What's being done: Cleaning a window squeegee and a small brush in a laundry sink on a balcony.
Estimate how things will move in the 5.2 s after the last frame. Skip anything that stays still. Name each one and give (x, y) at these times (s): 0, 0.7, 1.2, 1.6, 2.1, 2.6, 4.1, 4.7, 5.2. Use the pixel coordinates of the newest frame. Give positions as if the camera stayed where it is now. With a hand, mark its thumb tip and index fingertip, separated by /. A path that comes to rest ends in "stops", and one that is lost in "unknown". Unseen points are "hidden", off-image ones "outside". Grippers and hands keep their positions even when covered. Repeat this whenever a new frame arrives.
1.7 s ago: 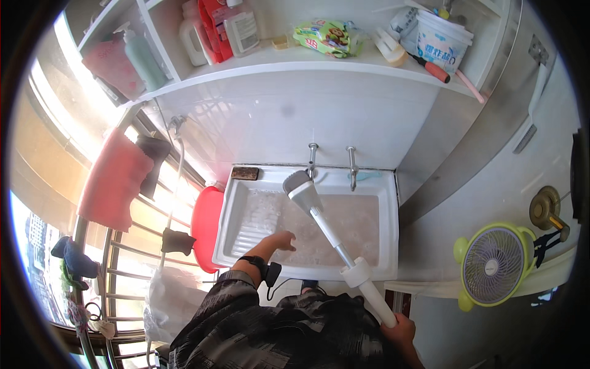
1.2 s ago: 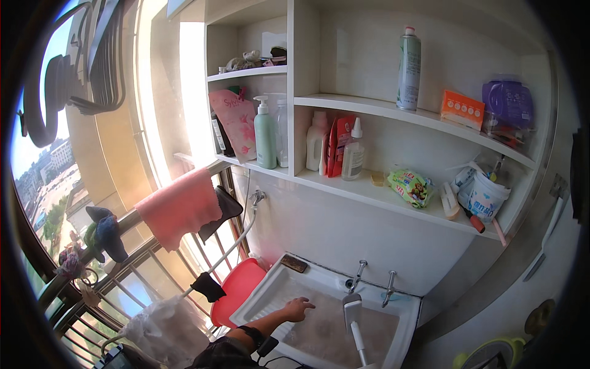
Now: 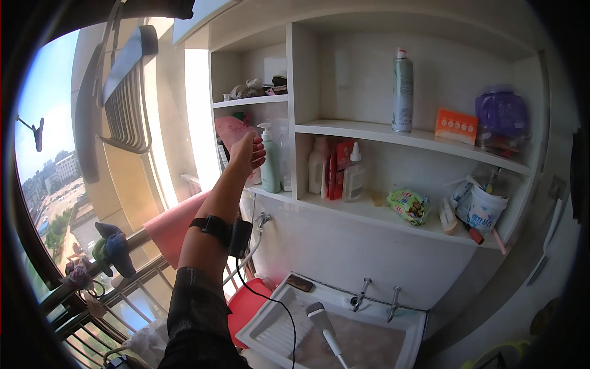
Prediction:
white squeegee mop with gray pad: (334, 347) (336, 346) (347, 342) (360, 346) (348, 348) (355, 357) (370, 355) (386, 354) outside
left hand: (257, 134)/(261, 141) (262, 121)/(259, 127) (257, 116)/(252, 125) (303, 243)/(309, 256) (343, 306)/(336, 288) (329, 307)/(336, 318) (345, 303)/(346, 316) (327, 270)/(363, 276) (326, 322)/(326, 322)

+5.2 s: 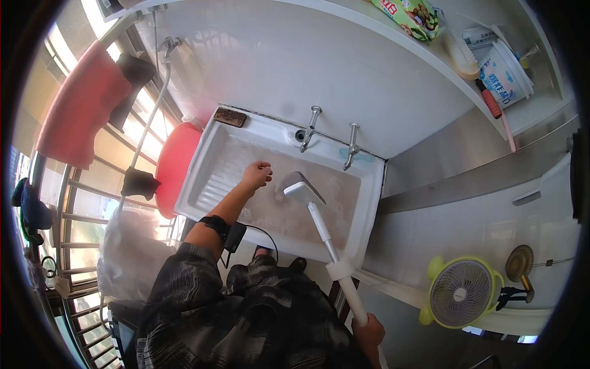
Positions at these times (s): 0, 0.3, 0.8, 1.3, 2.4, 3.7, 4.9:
white squeegee mop with gray pad: (324, 232) (323, 228) (324, 223) (324, 221) (304, 223) (307, 214) (313, 199)
left hand: (269, 167)/(270, 166) (263, 170)/(263, 168) (218, 177)/(221, 171) (288, 166)/(297, 174) (296, 164)/(305, 172) (299, 147)/(308, 141) (292, 156)/(289, 155)
right hand: (354, 321)/(362, 318) (362, 310)/(370, 302) (372, 292)/(375, 281) (363, 320)/(369, 307) (341, 312)/(346, 303) (322, 304)/(326, 303) (311, 290)/(315, 289)

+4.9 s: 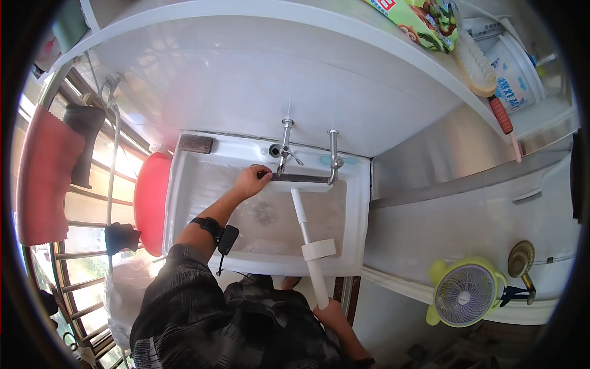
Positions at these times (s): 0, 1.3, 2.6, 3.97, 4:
white squeegee mop with gray pad: (301, 218) (303, 213) (283, 228) (292, 216) (292, 216)
left hand: (271, 175)/(267, 173) (280, 218)/(282, 210) (110, 22)/(112, 37) unknown
right hand: (316, 307)/(320, 304) (332, 306)/(338, 300) (324, 297)/(332, 289) (316, 283)/(322, 271) (317, 284)/(322, 271)

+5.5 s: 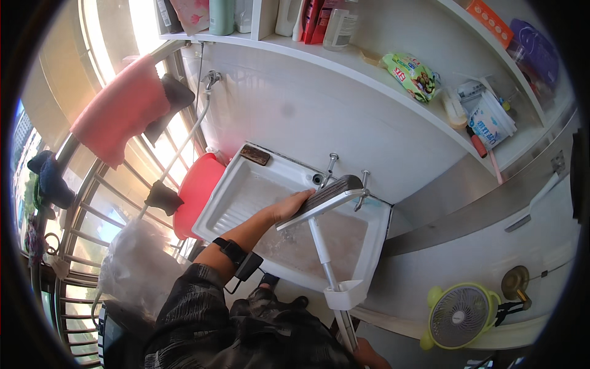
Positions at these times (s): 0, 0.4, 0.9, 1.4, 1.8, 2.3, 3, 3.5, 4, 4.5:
white squeegee mop with gray pad: (323, 254) (325, 254) (332, 268) (339, 275) (350, 266) (340, 256) (325, 266) (327, 256) stops
left hand: (309, 188)/(315, 199) (339, 189)/(343, 200) (314, 206)/(321, 213) (367, 231)/(375, 223) (329, 219)/(332, 199) (360, 203)/(360, 192) (327, 222)/(331, 224) (322, 201)/(316, 211) (318, 207)/(320, 211) (307, 204)/(312, 211)
right hand: (343, 346)/(344, 341) (323, 308)/(330, 301) (326, 306)/(335, 295) (332, 304)/(343, 295) (339, 308)/(348, 302) (331, 303)/(334, 301) (331, 299)/(335, 293) (333, 289)/(345, 288) (330, 295)/(342, 294) (332, 305)/(342, 296)

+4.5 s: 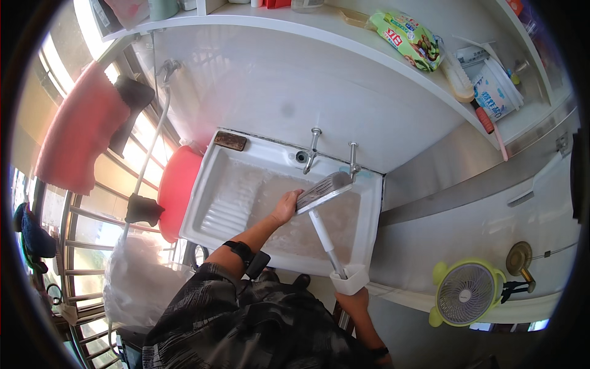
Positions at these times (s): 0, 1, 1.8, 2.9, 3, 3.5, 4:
white squeegee mop with gray pad: (326, 243) (342, 235) (342, 245) (317, 253) (318, 253) (338, 252) (348, 248)
left hand: (298, 189)/(304, 194) (342, 171)/(338, 182) (313, 196)/(320, 188) (295, 216)/(290, 212) (298, 214)/(294, 212) (350, 192)/(351, 195) (371, 196)/(370, 194)
right hand: (337, 290)/(345, 279) (339, 284)/(342, 276) (343, 286)/(348, 274) (324, 295)/(331, 289) (323, 298)/(329, 293) (338, 297)/(350, 293) (341, 293)/(352, 288)

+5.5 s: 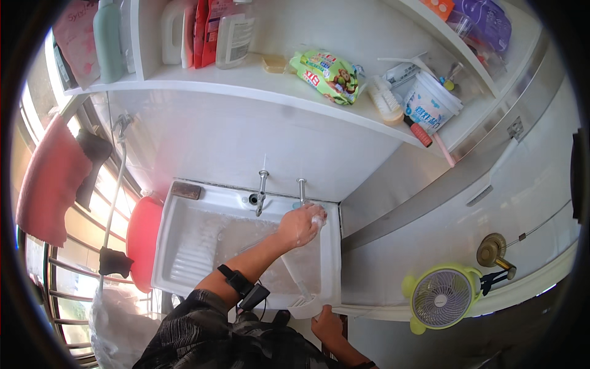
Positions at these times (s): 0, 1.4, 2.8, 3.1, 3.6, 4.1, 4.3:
white squeegee mop with gray pad: (297, 277) (314, 285) (320, 280) (302, 282) (298, 279) (305, 264) (310, 258)
left hand: (319, 219)/(321, 214) (253, 241)/(258, 240) (282, 230)/(280, 237) (303, 234)/(297, 228) (229, 261)/(221, 247) (223, 278)/(214, 264) (217, 277)/(208, 263)
right hand: (312, 319)/(324, 310) (312, 313)/(320, 300) (314, 318)/(318, 308) (307, 314)/(314, 302) (305, 307)/(309, 295) (299, 297)/(303, 287) (291, 295)/(297, 286)

